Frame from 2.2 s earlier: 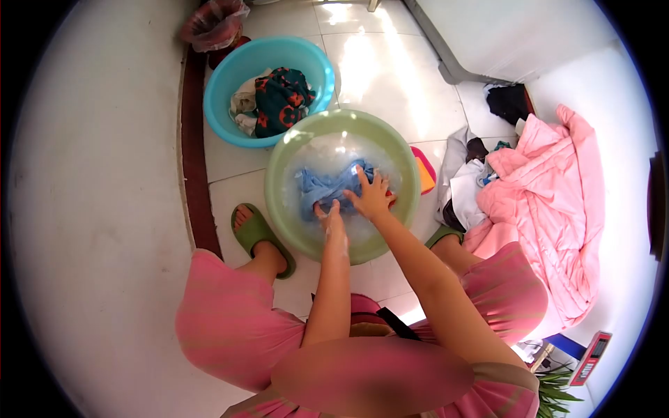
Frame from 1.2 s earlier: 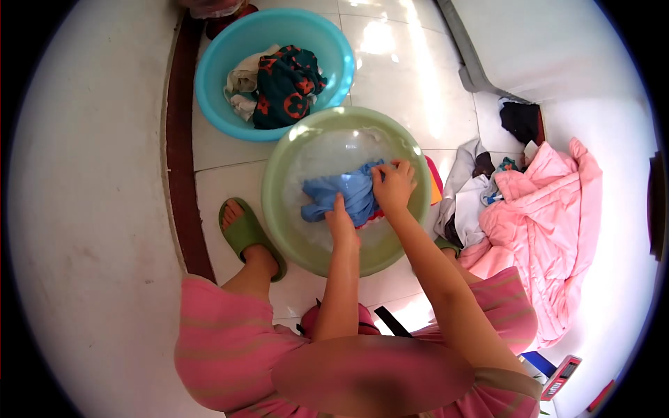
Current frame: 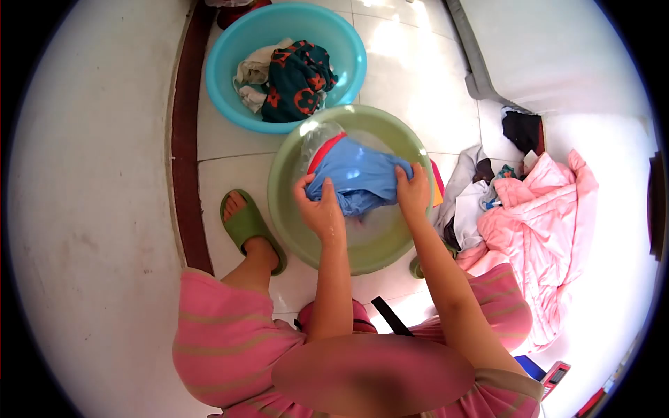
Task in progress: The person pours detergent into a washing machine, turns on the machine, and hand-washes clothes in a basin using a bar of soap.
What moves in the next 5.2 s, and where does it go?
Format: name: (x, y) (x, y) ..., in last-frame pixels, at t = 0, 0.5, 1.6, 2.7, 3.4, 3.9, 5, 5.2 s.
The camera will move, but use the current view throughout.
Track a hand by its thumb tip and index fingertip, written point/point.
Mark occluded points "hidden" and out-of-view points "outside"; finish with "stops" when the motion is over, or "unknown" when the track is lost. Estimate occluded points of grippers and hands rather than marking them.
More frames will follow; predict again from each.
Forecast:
blue garment with red trim: (355, 176) (337, 186) (337, 179) (351, 171) (354, 195) (350, 170) (442, 242) (383, 188)
left hand: (331, 180)/(316, 177) (348, 207)/(331, 189) (343, 207)/(318, 190) (337, 196)/(313, 189) (344, 179)/(366, 171) (336, 191)/(316, 184) (411, 257)/(442, 251) (371, 196)/(381, 183)
right hand: (396, 166)/(406, 165) (343, 191)/(349, 175) (344, 192)/(347, 174) (347, 183)/(357, 163) (331, 237)/(328, 232) (361, 172)/(372, 152) (439, 235)/(465, 221) (388, 202)/(387, 174)

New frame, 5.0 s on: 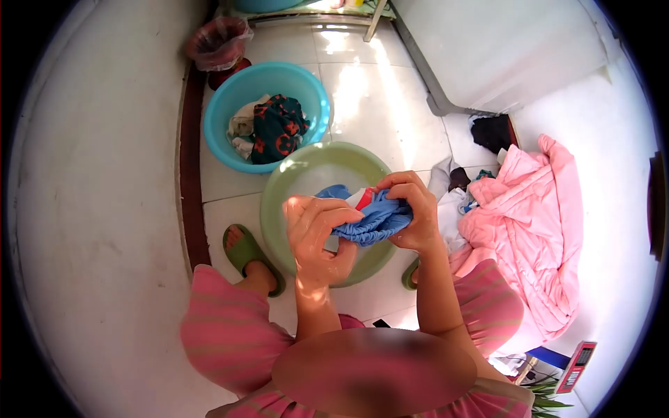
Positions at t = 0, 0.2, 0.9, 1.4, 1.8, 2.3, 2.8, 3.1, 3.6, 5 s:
blue garment with red trim: (368, 215) (346, 206) (334, 214) (337, 187) (318, 183) (292, 188) (288, 191) (297, 197) (325, 174) (309, 219)
left hand: (343, 228)/(355, 213) (334, 207)/(338, 194) (329, 222)/(317, 203) (379, 235)/(332, 203) (320, 215)/(333, 189) (325, 220)/(347, 200) (328, 199)/(322, 182) (353, 209)/(353, 186) (380, 240)/(366, 192) (350, 236)/(347, 215)
right hand: (374, 216)/(387, 198) (353, 212)/(346, 188) (342, 218)/(342, 206) (381, 247)/(399, 233) (396, 216)/(407, 194) (353, 252)/(378, 207) (363, 234)/(368, 213) (352, 251)/(350, 228) (396, 236)/(376, 192) (344, 274)/(348, 254)

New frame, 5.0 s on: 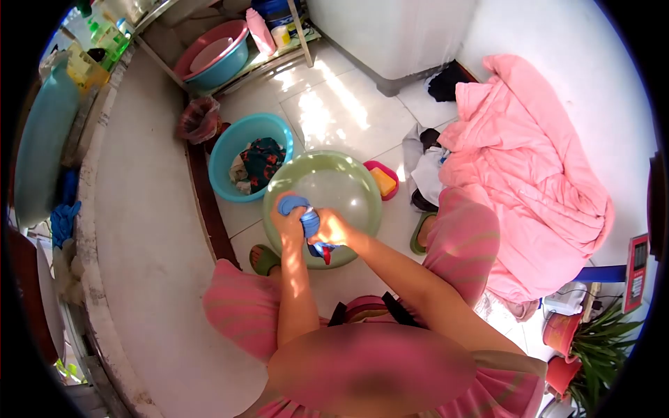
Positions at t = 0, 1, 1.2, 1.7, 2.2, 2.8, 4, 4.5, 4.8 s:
blue garment with red trim: (309, 223) (259, 158) stops
pink quilted jacket: (528, 176) (528, 176) (528, 176) (533, 176) (555, 171) (545, 188) (531, 175) stops
white patterned cloth: (518, 308) (518, 308) (518, 308) (518, 308) (518, 308) (518, 308) (597, 203) (486, 121) (427, 87)
left hand: (299, 207)/(293, 194) (300, 208)/(305, 206) (314, 209)/(318, 207) (333, 212)/(337, 210) (349, 212)/(352, 211) (353, 218)/(356, 216) (410, 192)/(408, 180) (438, 107)/(451, 96) (272, 35)/(293, 7)
right hand: (311, 239)/(310, 224) (257, 154)/(263, 146) (390, 157)/(387, 139) (465, 204)/(467, 190) (622, 219)/(623, 225) (564, 222)/(581, 207) unknown

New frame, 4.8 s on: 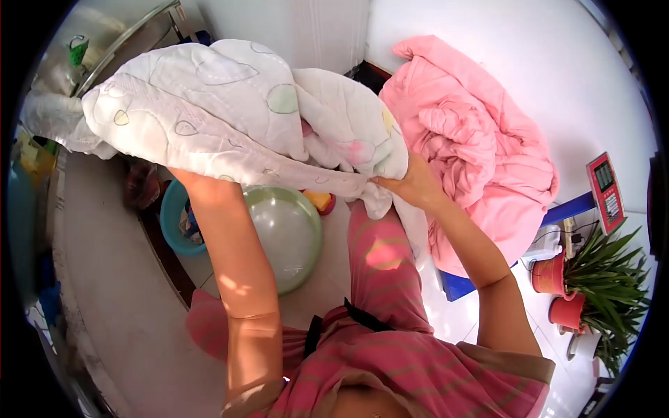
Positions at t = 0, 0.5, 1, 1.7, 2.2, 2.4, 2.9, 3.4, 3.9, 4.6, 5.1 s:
white patterned cloth: (240, 120) (144, 170) (260, 242) (275, 247) (273, 247) (267, 241) (271, 242) (276, 248) (268, 240) (267, 237) (272, 234)
left hand: (151, 113)/(167, 78) (202, 204)/(216, 185) (248, 263)/(246, 262) (269, 241)/(259, 238) (268, 240)/(264, 242) (240, 248)/(236, 251) (246, 235)/(233, 235) (266, 242)/(257, 241) (249, 233)/(251, 234) (274, 250)/(276, 255) (271, 244)/(264, 249)
right hand: (375, 182)/(379, 147) (133, 83)/(146, 49) (293, 238)/(285, 222) (278, 252)/(278, 233) (270, 228)/(264, 219) (262, 224)/(262, 218) (271, 268)/(266, 248) (276, 242)/(270, 223) (265, 234)/(265, 218) (275, 242)/(277, 229) (273, 239)/(276, 229)

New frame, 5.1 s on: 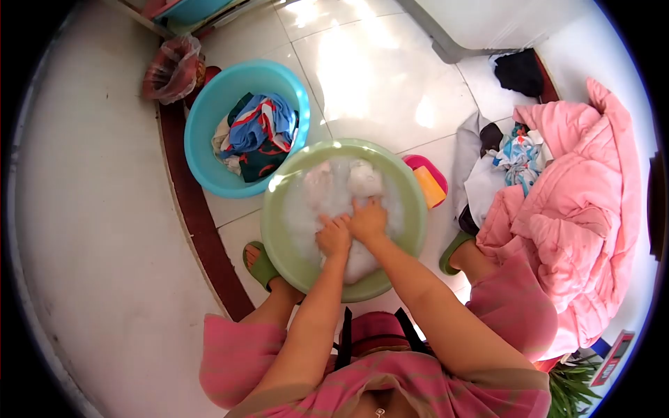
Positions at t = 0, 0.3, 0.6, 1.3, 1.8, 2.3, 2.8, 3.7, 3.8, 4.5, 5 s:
white patterned cloth: (348, 209) (346, 212) (343, 212) (336, 364) (353, 317) (331, 386) (352, 340) (366, 323) (368, 334) (357, 309) (374, 292)
left hand: (340, 219)/(326, 217) (337, 205)/(329, 206) (328, 207)/(322, 207) (277, 362)/(297, 330) (304, 331)/(320, 307) outside/(266, 383) (297, 284)/(301, 262) (314, 278)/(318, 242) (296, 312)/(317, 274) (364, 306)/(352, 269) (343, 274)/(349, 265)
right hand: (346, 216)/(355, 202) (350, 201)/(353, 202) (354, 207)/(357, 203) (385, 347)/(386, 349) (375, 261)/(370, 225) (337, 349)/(345, 328) outside (346, 390)/(336, 366) (340, 358)/(342, 322) (362, 283)/(370, 255) (386, 282)/(430, 272)

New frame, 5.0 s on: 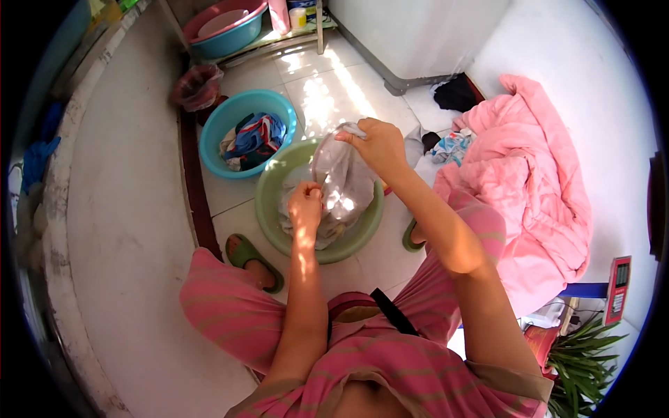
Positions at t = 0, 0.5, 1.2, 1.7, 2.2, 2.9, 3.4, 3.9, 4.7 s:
white patterned cloth: (337, 186) (316, 199) (303, 208) (316, 193) (310, 197) (311, 241) (322, 224) (329, 221) (331, 222)
yellow bar of soap: (385, 175) (385, 175) (385, 175) (378, 168) (366, 139) (314, 185) (304, 232) (374, 195) (352, 170)
left hand: (316, 192)/(320, 187) (303, 193)/(311, 183) (288, 200)/(301, 188) (302, 188)/(315, 178) (292, 185)/(304, 172) (290, 225)/(308, 184) (294, 247)/(304, 194) (350, 226)/(346, 204) (354, 208)/(340, 184)
right hand: (338, 142)/(362, 142) (295, 211)/(295, 198) (379, 144)/(382, 142) (377, 179)/(380, 162) (358, 155)/(371, 133) (297, 214)/(314, 167) (299, 243)/(310, 195) (357, 172)/(356, 177) (324, 189)/(331, 166)

